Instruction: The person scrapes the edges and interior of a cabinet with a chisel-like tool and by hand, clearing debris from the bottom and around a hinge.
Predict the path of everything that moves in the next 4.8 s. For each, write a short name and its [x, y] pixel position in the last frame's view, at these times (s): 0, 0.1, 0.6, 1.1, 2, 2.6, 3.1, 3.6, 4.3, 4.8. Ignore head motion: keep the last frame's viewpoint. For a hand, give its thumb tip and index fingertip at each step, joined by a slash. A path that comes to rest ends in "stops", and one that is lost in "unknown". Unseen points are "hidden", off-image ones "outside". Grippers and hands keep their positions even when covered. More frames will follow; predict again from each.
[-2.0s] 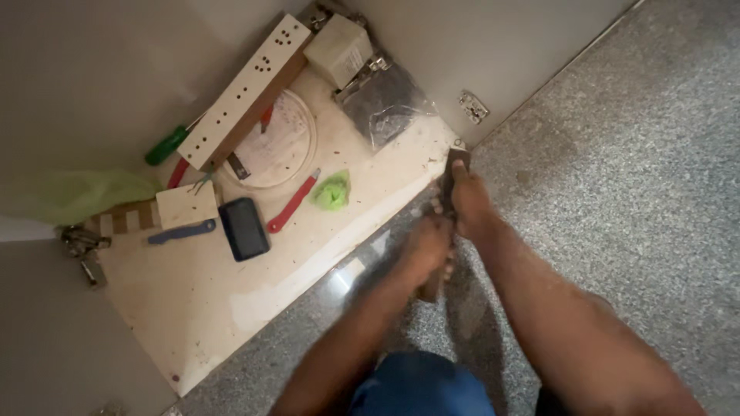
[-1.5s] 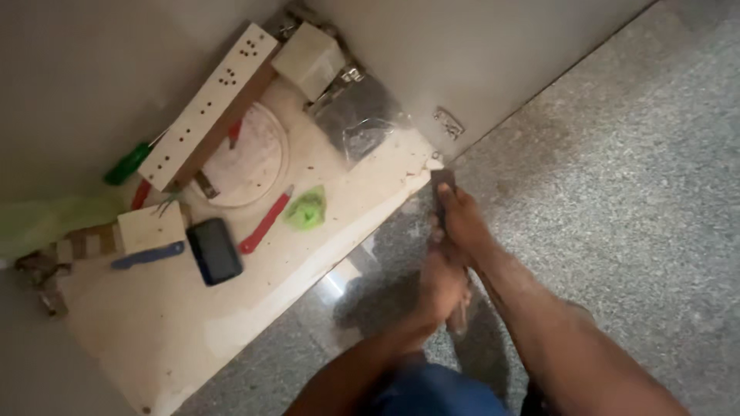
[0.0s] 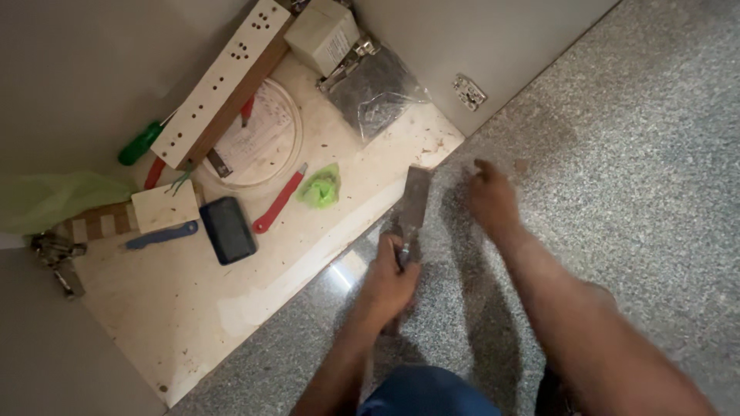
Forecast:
wide chisel with blue-banded wooden handle: [406, 240] [408, 239] [413, 227] [404, 242] [411, 230] [414, 219] [419, 208] [428, 213] [434, 213] [427, 231]
left hand: [414, 258]/[400, 245] [418, 251]/[405, 239] [417, 250]/[423, 220] [415, 253]/[422, 220] [417, 251]/[424, 213] [418, 242]/[429, 211] [423, 228]/[435, 196] [431, 225]/[443, 196] [437, 226]/[438, 181] [429, 229]/[435, 230]
right hand: [474, 169]/[473, 156] [461, 180]/[462, 177] [435, 196]/[431, 204] [431, 200]/[430, 208] [432, 188]/[426, 197] [439, 184]/[434, 197] [452, 175]/[447, 185] [455, 173]/[450, 186] [475, 162]/[464, 179] [492, 175]/[493, 172]

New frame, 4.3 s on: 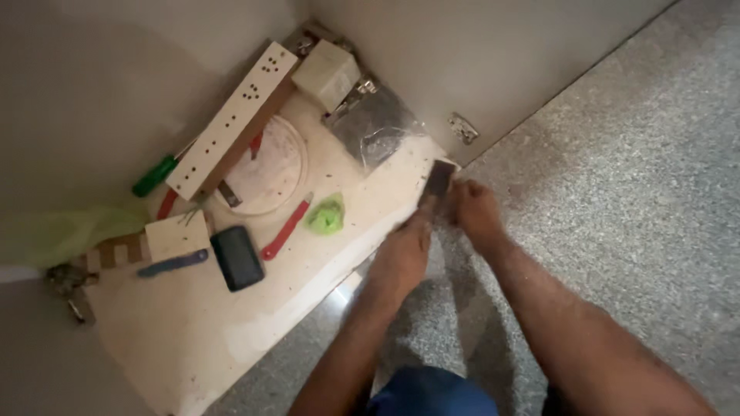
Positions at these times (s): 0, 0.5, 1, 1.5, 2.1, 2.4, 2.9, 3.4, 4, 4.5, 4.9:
wide chisel with blue-banded wooden handle: [420, 220] [415, 236] [494, 156] [513, 156] [511, 159] [511, 159] [501, 155] [499, 160] [503, 160] [506, 164] [510, 164]
left hand: [423, 229]/[421, 188] [417, 233]/[423, 236] [483, 141]/[497, 161] [480, 148]/[502, 149] [478, 148]/[499, 140] [480, 146]/[501, 145] [468, 143]/[489, 140] [459, 142]/[480, 141] [461, 140]/[484, 141] [458, 143]/[487, 137] [461, 146]/[482, 133]
right hand: [453, 171]/[446, 188] [469, 180]/[470, 179] [519, 220]/[515, 199] [561, 198]/[527, 152] [532, 194]/[529, 172] [517, 191]/[505, 157] [515, 186]/[509, 175] [522, 194]/[519, 179] [537, 200]/[531, 185] [531, 205]/[524, 181] [540, 203]/[528, 191]

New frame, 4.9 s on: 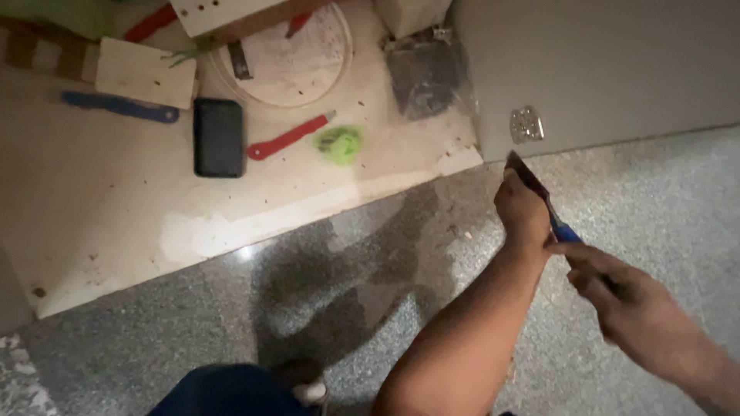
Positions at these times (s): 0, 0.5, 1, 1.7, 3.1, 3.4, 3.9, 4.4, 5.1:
wide chisel with blue-banded wooden handle: [555, 222] [557, 220] [552, 223] [538, 219] [534, 222] [554, 217] [540, 219] [557, 217] [549, 212]
left hand: [507, 173]/[531, 170] [508, 174]/[538, 185] [502, 174]/[519, 183] [500, 173]/[526, 189] [492, 180]/[516, 182] [503, 185]/[523, 181] [485, 177]/[509, 178] [495, 172]/[517, 162] [494, 170]/[522, 173]
right hand: [582, 284]/[565, 261] [581, 281]/[557, 251] [574, 281]/[552, 255] [554, 269]/[538, 248] [553, 267]/[536, 246] [593, 267]/[566, 237] [567, 262]/[551, 240] [603, 271]/[583, 247] [580, 254]/[559, 230]

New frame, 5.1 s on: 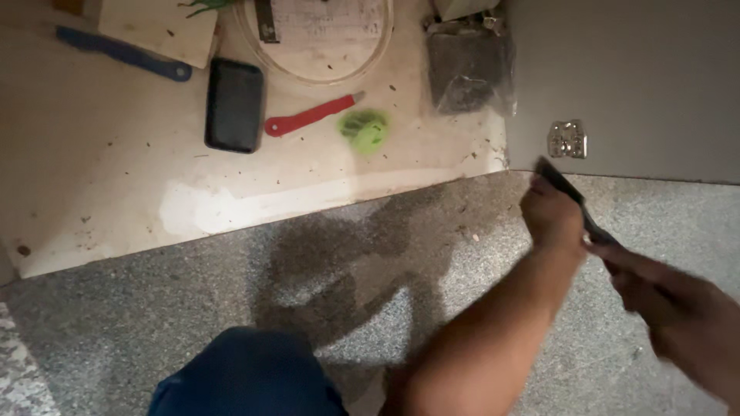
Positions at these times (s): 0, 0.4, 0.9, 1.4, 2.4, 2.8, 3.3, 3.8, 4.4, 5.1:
wide chisel with blue-banded wooden handle: [593, 230] [565, 216] [605, 245] [651, 273] outside outside hidden hidden hidden hidden
left hand: [537, 177]/[566, 183] [524, 174]/[548, 181] [548, 207]/[538, 191] [587, 238]/[546, 180] outside outside unknown
right hand: [627, 281]/[604, 251] [585, 262]/[569, 237] [632, 306]/[621, 280] [671, 356]/[660, 320] outside outside unknown

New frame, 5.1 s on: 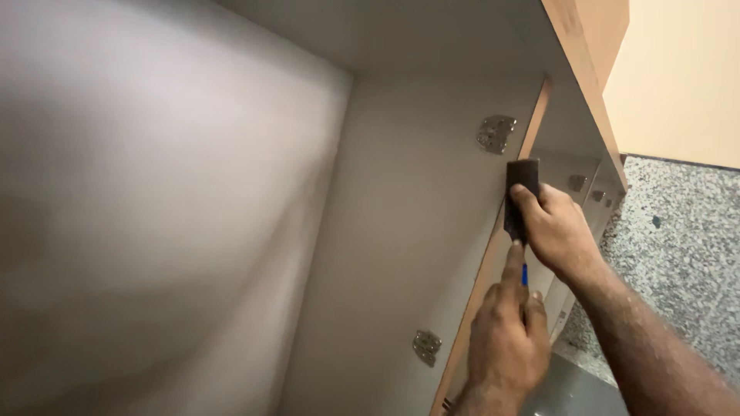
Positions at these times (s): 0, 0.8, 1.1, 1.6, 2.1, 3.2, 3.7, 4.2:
wide chisel with blue-banded wooden handle: [520, 254] [532, 224] [524, 223] [532, 226] [529, 220] [524, 221] [525, 213] [522, 211]
left hand: [537, 292]/[510, 244] [560, 259]/[516, 214] [552, 266]/[508, 217] [559, 267]/[517, 210] [554, 270]/[513, 220] [550, 263]/[509, 213] [553, 261]/[516, 214] [548, 262]/[509, 209]
right hand: [522, 188]/[521, 214] [509, 153]/[512, 181] [509, 154]/[512, 181] [512, 151]/[522, 183] [509, 155]/[519, 187] [502, 152]/[513, 184] [498, 150]/[511, 187] [502, 149]/[517, 183]

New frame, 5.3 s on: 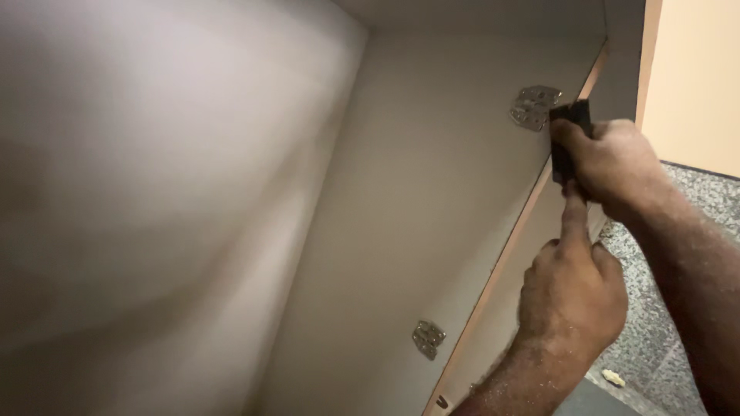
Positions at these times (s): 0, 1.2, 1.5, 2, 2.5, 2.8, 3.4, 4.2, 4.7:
wide chisel with blue-banded wooden handle: [575, 201] [578, 193] [572, 198] [566, 196] [569, 203] [569, 196] [574, 184] stops
left hand: [607, 258]/[563, 194] [604, 246]/[567, 171] [597, 247]/[559, 182] [588, 243]/[555, 175] [583, 246]/[551, 190] [591, 240]/[551, 187] [602, 235]/[553, 168] [598, 232]/[547, 166] [598, 231]/[548, 163]
right hand: [561, 136]/[566, 181] [575, 90]/[572, 116] [580, 86]/[576, 113] [567, 91]/[611, 61] [513, 135]/[517, 92] [569, 119]/[611, 76] [568, 113]/[565, 148] [557, 113]/[556, 146] [551, 115]/[555, 151]

